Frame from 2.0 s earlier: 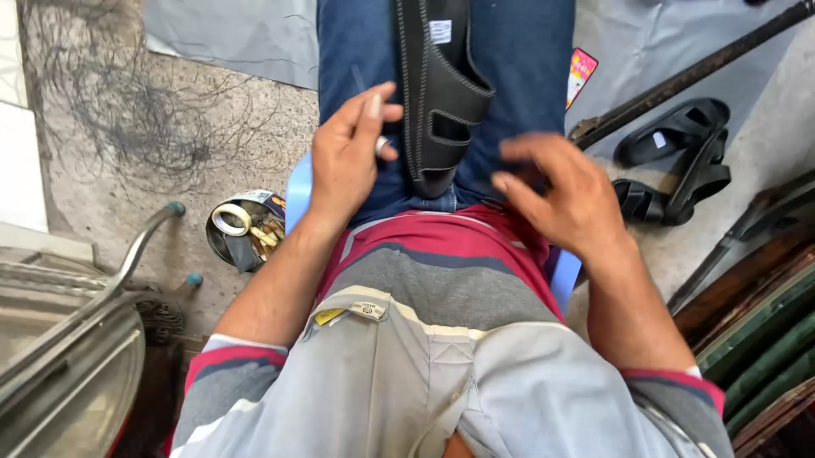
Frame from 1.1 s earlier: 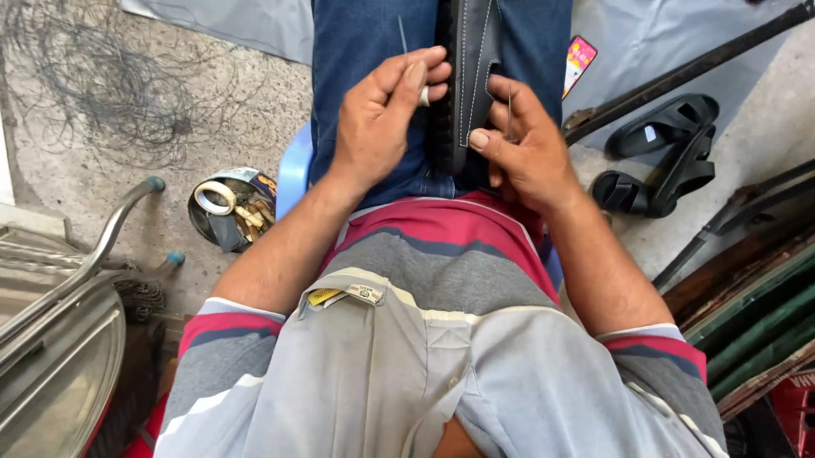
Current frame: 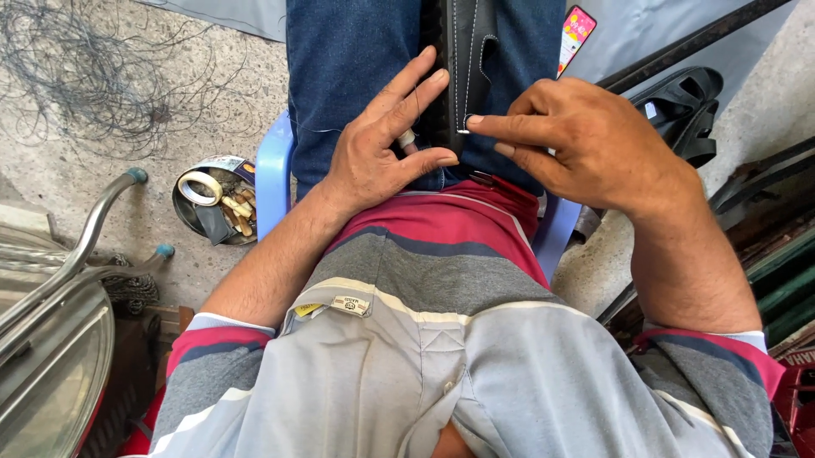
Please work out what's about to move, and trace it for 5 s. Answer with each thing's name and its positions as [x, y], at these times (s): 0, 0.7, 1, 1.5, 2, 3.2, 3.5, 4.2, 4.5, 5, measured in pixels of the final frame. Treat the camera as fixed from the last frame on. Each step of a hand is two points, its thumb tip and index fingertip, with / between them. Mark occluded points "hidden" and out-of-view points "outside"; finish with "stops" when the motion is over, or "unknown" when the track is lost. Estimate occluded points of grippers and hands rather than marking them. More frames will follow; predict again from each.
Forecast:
black sandal with white stitching: [458, 61] [461, 61] [463, 62] [463, 56] [461, 56] [453, 17] [453, 17] [453, 17] [456, 46] [445, 39]
wooden-handled stitching awl: [469, 132] hidden hidden hidden hidden [446, 161] [480, 177] [444, 128] hidden hidden
thin white sewing thread: [326, 131] [326, 131] [326, 131] [326, 131] [326, 131] [432, 142] [448, 150] [440, 132] [418, 124] [385, 111]
left hand: [454, 158]/[441, 76] [457, 158]/[444, 78] [459, 156]/[447, 78] [467, 150]/[451, 77] [468, 153]/[455, 74] [406, 168]/[417, 150] [405, 220]/[420, 209] [432, 154]/[433, 114] [413, 149]/[477, 104] [249, 93]/[263, 28]
right hand: [501, 147]/[470, 125] [519, 143]/[469, 125] [513, 147]/[472, 124] [509, 131]/[473, 121] [489, 127]/[481, 121] [456, 162]/[448, 151] [498, 113]/[487, 99] [478, 158]/[454, 133] [507, 174]/[467, 144] [581, 184]/[580, 158]

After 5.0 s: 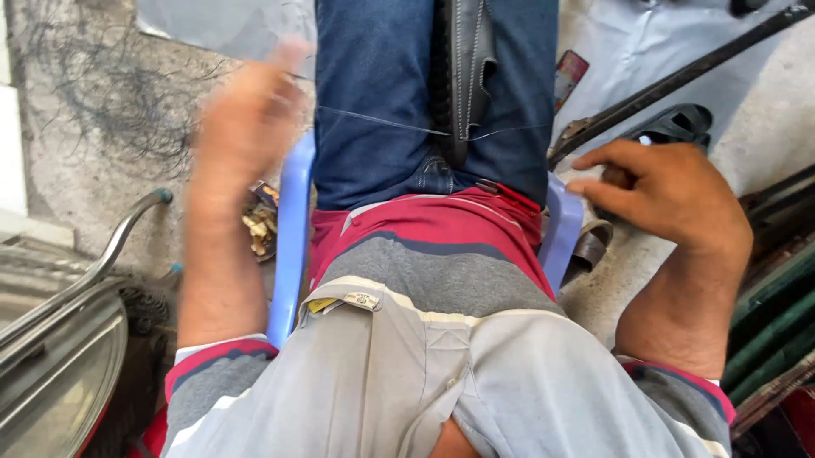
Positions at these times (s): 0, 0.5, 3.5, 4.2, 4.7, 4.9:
black sandal with white stitching: [463, 66] [463, 66] [477, 60] [485, 38] [471, 68] [472, 69]
wooden-handled stitching awl: hidden hidden hidden [514, 178] [557, 127] [498, 144]
thin white sewing thread: [401, 126] [410, 148] [501, 123] [506, 132] [342, 147] [342, 147]
left hand: [287, 104]/[305, 50] [22, 102]/outside [479, 177]/[458, 77] [462, 172]/[454, 73] [463, 164]/[455, 75] [463, 161]/[455, 72]
right hand: [579, 187]/[577, 166] [529, 151]/[520, 139] [548, 116]/[540, 85] [516, 182]/[509, 180] [574, 160]/[562, 125] [529, 163]/[502, 139]

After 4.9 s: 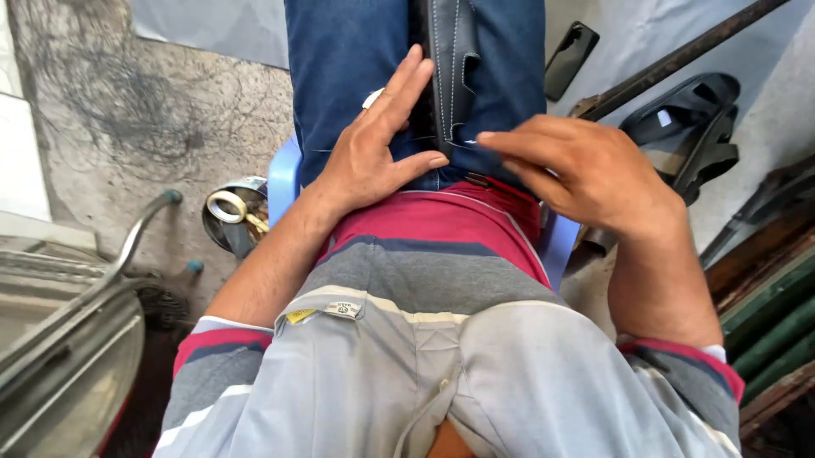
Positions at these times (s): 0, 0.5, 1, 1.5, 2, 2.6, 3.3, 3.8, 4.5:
black sandal with white stitching: [446, 61] [444, 63] [445, 61] [448, 66] [451, 60] [434, 47] [434, 47] [430, 58] [430, 67]
wooden-handled stitching awl: [478, 142] [458, 133] hidden hidden hidden [434, 128] [430, 131] hidden hidden
thin white sewing thread: [456, 144] [456, 144] [456, 144] [456, 144] [456, 144] [403, 151] [418, 145] [449, 125] [454, 149]
left hand: [445, 161]/[427, 65] [441, 159]/[429, 66] [441, 157]/[428, 67] [452, 155]/[434, 72] [454, 157]/[438, 66] [369, 174]/[373, 167] [412, 157]/[414, 119] [421, 151]/[438, 104] [434, 167]/[435, 159]
right hand: [512, 162]/[481, 137] [497, 137]/[452, 122] [502, 139]/[452, 122] [480, 148]/[455, 126] [466, 128]/[451, 122] [467, 133]/[440, 119] [462, 139]/[435, 113] [562, 126]/[517, 90] [468, 132]/[485, 138]

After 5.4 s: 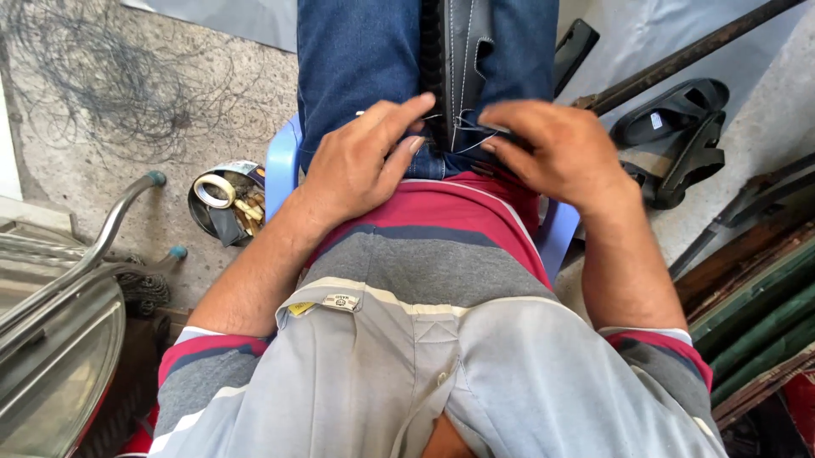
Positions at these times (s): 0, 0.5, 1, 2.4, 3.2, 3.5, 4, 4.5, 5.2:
black sandal with white stitching: [457, 57] [457, 57] [457, 57] [440, 61] [430, 53] [448, 53] [448, 53] [452, 49] [460, 48]
wooden-handled stitching awl: [476, 127] [482, 102] [483, 99] [472, 132] [441, 131] [476, 129] [450, 117] [457, 121] hidden
thin white sewing thread: [469, 145] [428, 127] [450, 112] [435, 125] [417, 123] [445, 117] [303, 114] stops
left hand: [414, 145]/[425, 100] [403, 154]/[420, 154] [426, 165]/[429, 108] [417, 137]/[407, 98] [393, 130]/[395, 104] [369, 122]/[374, 110] [422, 133]/[410, 56] [434, 140]/[423, 59] [451, 136]/[447, 59]
right hand: [491, 138]/[487, 114] [459, 101]/[455, 90] [458, 98]/[457, 87] [442, 137]/[452, 114] [412, 136]/[422, 120] [466, 143]/[465, 105] [489, 124]/[449, 106] [490, 120]/[448, 103] [483, 113]/[456, 103]

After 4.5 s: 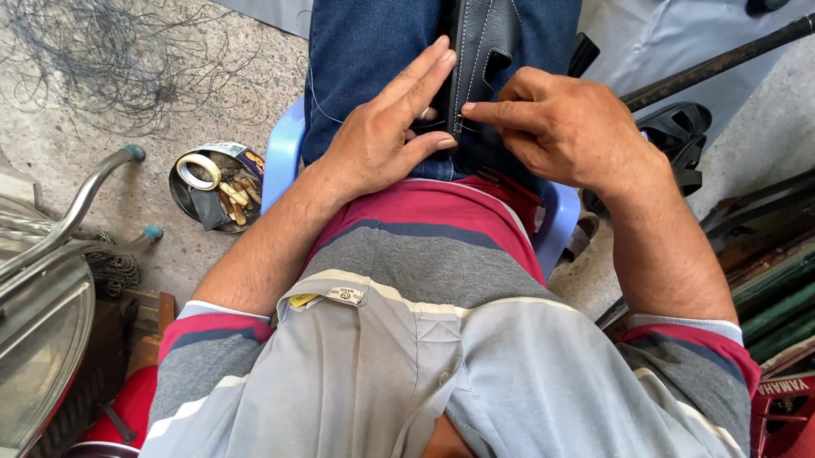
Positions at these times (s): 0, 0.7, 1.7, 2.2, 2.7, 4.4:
wooden-handled stitching awl: [474, 126] hidden hidden hidden [527, 105] hidden
thin white sewing thread: [318, 102] [318, 102] [422, 118] [469, 126] [503, 110] [487, 133]
left hand: [449, 142]/[450, 60] [463, 140]/[471, 62] [441, 124]/[454, 117] [435, 124]/[480, 73] [485, 139]/[493, 97] [421, 135]/[431, 87]
right hand: [506, 127]/[467, 107] [499, 120]/[475, 107] [488, 125]/[469, 99] [552, 143]/[503, 91] [568, 121]/[540, 74] [559, 99]/[559, 63]

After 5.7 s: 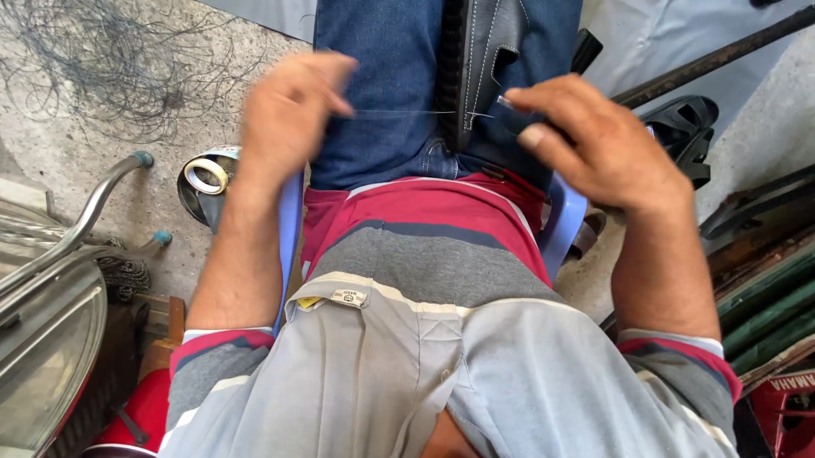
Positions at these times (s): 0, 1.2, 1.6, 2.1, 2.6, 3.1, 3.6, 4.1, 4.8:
wooden-handled stitching awl: [509, 104] [480, 111] hidden hidden hidden [467, 107] hidden hidden [489, 116]
thin white sewing thread: [414, 112] [329, 96] [329, 96] [329, 96] [329, 96] [430, 131] [458, 118] [512, 103] [481, 123]
left hand: [349, 75]/[355, 106] [458, 137]/[460, 52] [457, 137]/[459, 53] [471, 134]/[470, 56] [478, 135]/[472, 56] [397, 152]/[399, 152] [441, 129]/[454, 88] [455, 130]/[482, 73] [465, 135]/[469, 128]
right hand: [521, 139]/[506, 98] [520, 116]/[477, 99] [517, 116]/[477, 98] [505, 115]/[477, 101] [492, 105]/[482, 102] [496, 117]/[475, 94] [502, 120]/[481, 78] [597, 111]/[564, 51] [490, 127]/[503, 127]

